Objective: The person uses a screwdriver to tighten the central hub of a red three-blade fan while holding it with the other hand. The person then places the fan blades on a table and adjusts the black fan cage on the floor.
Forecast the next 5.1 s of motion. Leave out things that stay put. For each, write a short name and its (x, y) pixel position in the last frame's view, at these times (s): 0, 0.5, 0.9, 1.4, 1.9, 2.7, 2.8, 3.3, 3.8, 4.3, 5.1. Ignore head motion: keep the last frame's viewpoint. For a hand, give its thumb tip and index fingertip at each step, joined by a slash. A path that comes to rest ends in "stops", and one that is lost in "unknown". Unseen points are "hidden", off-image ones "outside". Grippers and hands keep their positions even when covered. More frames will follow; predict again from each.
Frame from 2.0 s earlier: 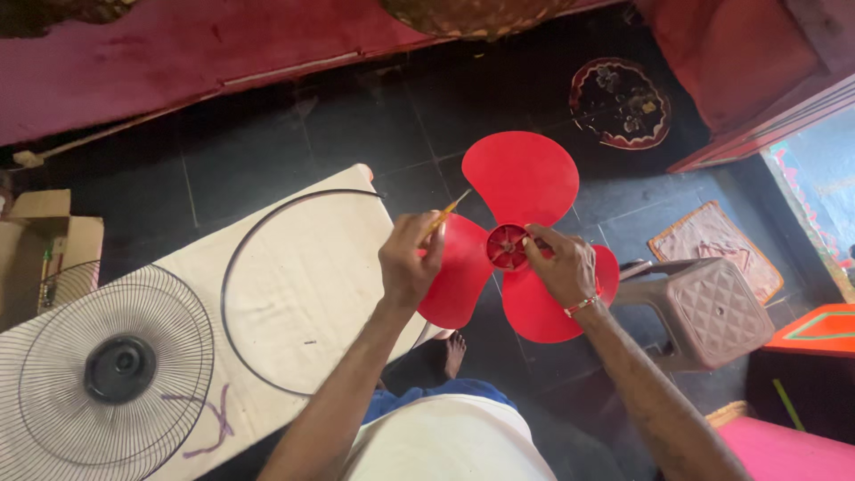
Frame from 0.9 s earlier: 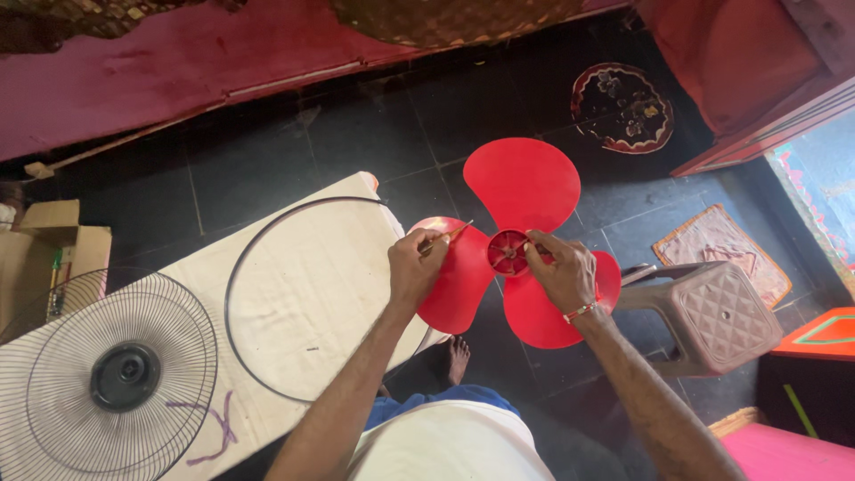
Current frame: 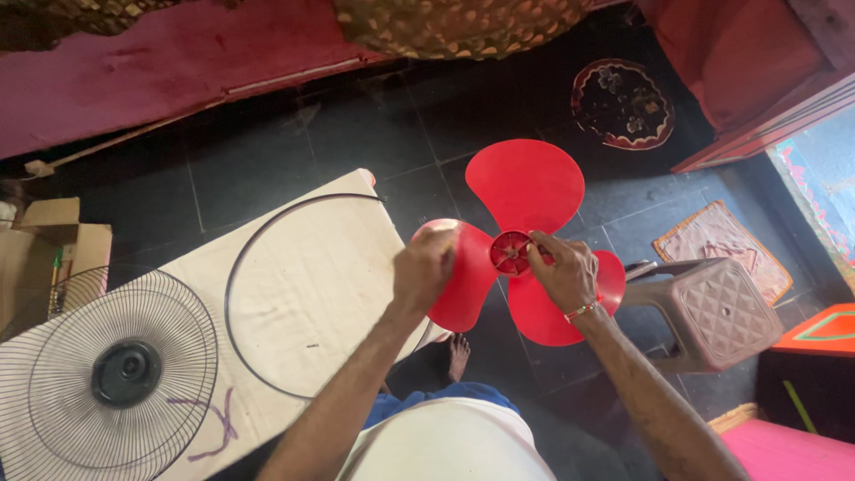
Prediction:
red three-blade fan propeller: (512, 253) (508, 256) (504, 252) (495, 256) (495, 260) stops
yellow-handled screwdriver: (441, 243) (453, 256) (463, 250) (466, 255) (469, 259) (463, 261) (463, 262) (469, 266) stops
left hand: (450, 246)/(456, 228) (465, 257)/(467, 249) (464, 253)/(460, 247) (473, 254)/(468, 244) (475, 259)/(472, 248) (470, 261)/(468, 249) (471, 260)/(469, 249) (478, 268)/(474, 254) (477, 261)/(474, 250) (474, 265)/(473, 253) (472, 271)/(474, 253)
right hand: (532, 248)/(533, 235) (527, 248)/(529, 236) (521, 250)/(524, 234) (497, 278)/(516, 237) (502, 270)/(516, 242) stops

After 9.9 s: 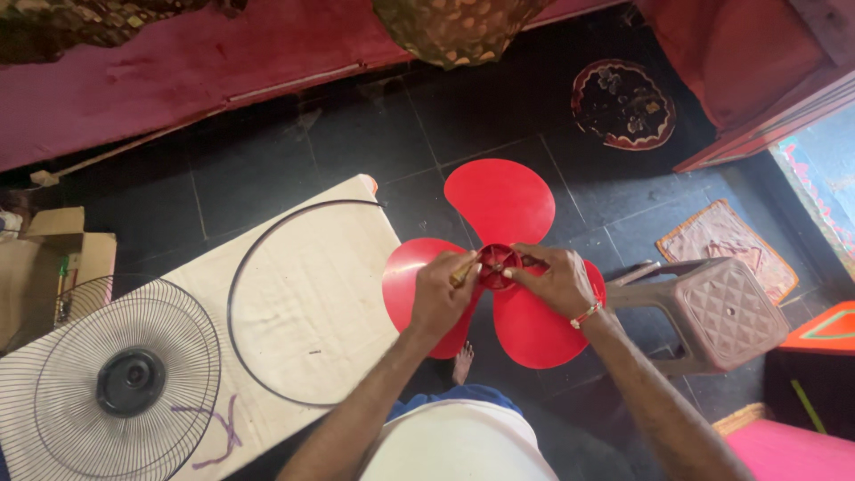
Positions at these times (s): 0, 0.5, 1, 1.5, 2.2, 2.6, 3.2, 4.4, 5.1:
red three-blade fan propeller: (497, 266) (496, 268) (497, 275) (498, 270) (500, 278) (498, 282) (503, 288) (509, 260) (508, 237)
yellow-handled screwdriver: (466, 267) (468, 274) (469, 272) (468, 272) (457, 269) (466, 277) (451, 267) (402, 222) (396, 229)
left hand: (477, 267)/(475, 253) (479, 266)/(476, 256) (477, 268)/(475, 264) (479, 265)/(477, 257) (452, 262)/(460, 268) (480, 273)/(478, 265) (455, 269)/(463, 255) (426, 217)/(422, 207) (415, 217)/(411, 208)
right hand: (508, 274)/(517, 245) (508, 275)/(514, 245) (506, 281)/(515, 252) (507, 276)/(516, 248) (512, 281)/(518, 253) (510, 287)/(514, 257) (516, 294)/(516, 264) (523, 259)/(507, 232) (528, 243)/(513, 255)

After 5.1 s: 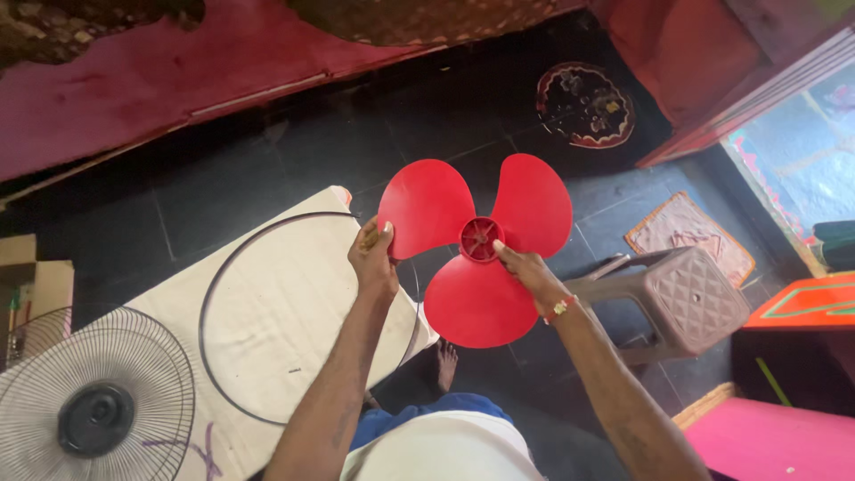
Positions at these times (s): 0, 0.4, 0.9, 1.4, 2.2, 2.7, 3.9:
red three-blade fan propeller: (481, 239) (480, 237) (484, 246) (492, 254) (487, 267) (491, 267) (500, 273)
yellow-handled screwdriver: (370, 238) (369, 245) (375, 262) (354, 252) (453, 288) (446, 275) (462, 272)
left hand: (388, 225)/(384, 216) (387, 231)/(382, 220) (388, 245)/(390, 235) (362, 248)/(351, 236) (465, 273)/(461, 270) (458, 263)/(454, 266) (468, 257)/(465, 272)
right hand: (501, 244)/(488, 257) (490, 241)/(475, 254) (514, 246)/(487, 244) (502, 259)/(497, 237) (501, 275)/(490, 258) (504, 273)/(487, 256) (521, 279)/(495, 269)

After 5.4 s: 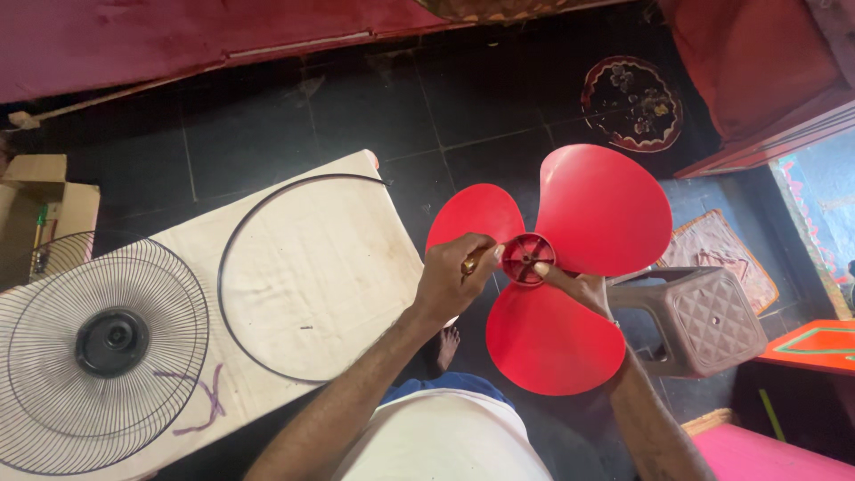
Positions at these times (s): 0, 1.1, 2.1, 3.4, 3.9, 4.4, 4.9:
red three-blade fan propeller: (528, 259) (518, 258) (524, 243) (528, 211) (533, 215) (524, 229) (539, 249)
yellow-handled screwdriver: (477, 262) hidden hidden (513, 220) (501, 230) (482, 225) (477, 224)
left hand: (496, 251)/(492, 246) (514, 258)/(501, 261) (521, 239)/(505, 240) (518, 222)/(510, 212) (513, 230)/(507, 216) (497, 229)/(495, 215) (481, 232)/(490, 225)
right hand: (536, 265)/(534, 241) (524, 274)/(527, 250) (527, 253)/(535, 232) (531, 217)/(543, 202) (538, 222)/(548, 203) (532, 234)/(536, 212) (562, 330)/(551, 264)

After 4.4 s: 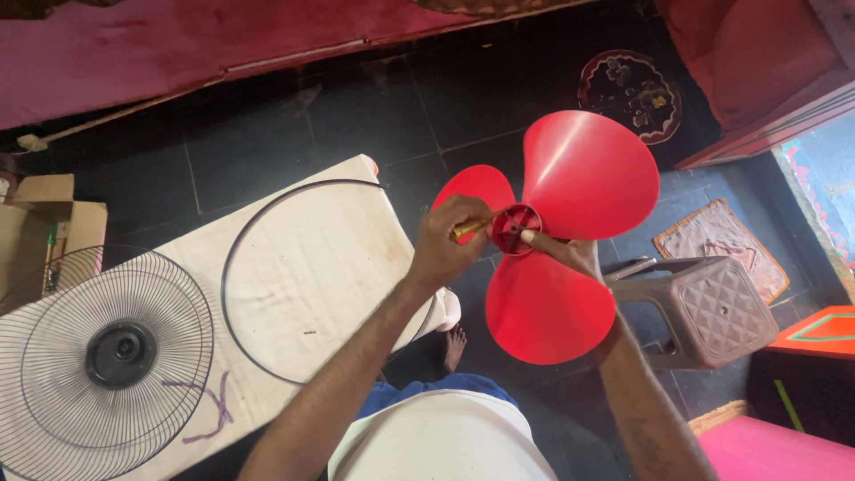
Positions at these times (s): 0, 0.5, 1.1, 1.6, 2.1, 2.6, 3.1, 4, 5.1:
red three-blade fan propeller: (516, 228) (528, 247) stops
yellow-handled screwdriver: (474, 226) (470, 226) (475, 243) (485, 240) (495, 238) (490, 232) (500, 243) (488, 242) (479, 233)
left hand: (489, 229)/(487, 215) (474, 233)/(482, 226) (479, 249)/(488, 236) (495, 245)/(498, 236) (498, 251)/(508, 237) (498, 241)/(499, 232) (512, 249)/(510, 237) (498, 248)/(507, 237) (486, 242)/(494, 234)
right hand: (524, 233)/(527, 211) (554, 325)/(540, 261) (534, 240)/(529, 214) (534, 249)/(523, 223) (542, 255)/(528, 237) (534, 247)/(524, 225) (543, 246)/(529, 217) (537, 253)/(519, 231) (539, 248)/(528, 222)

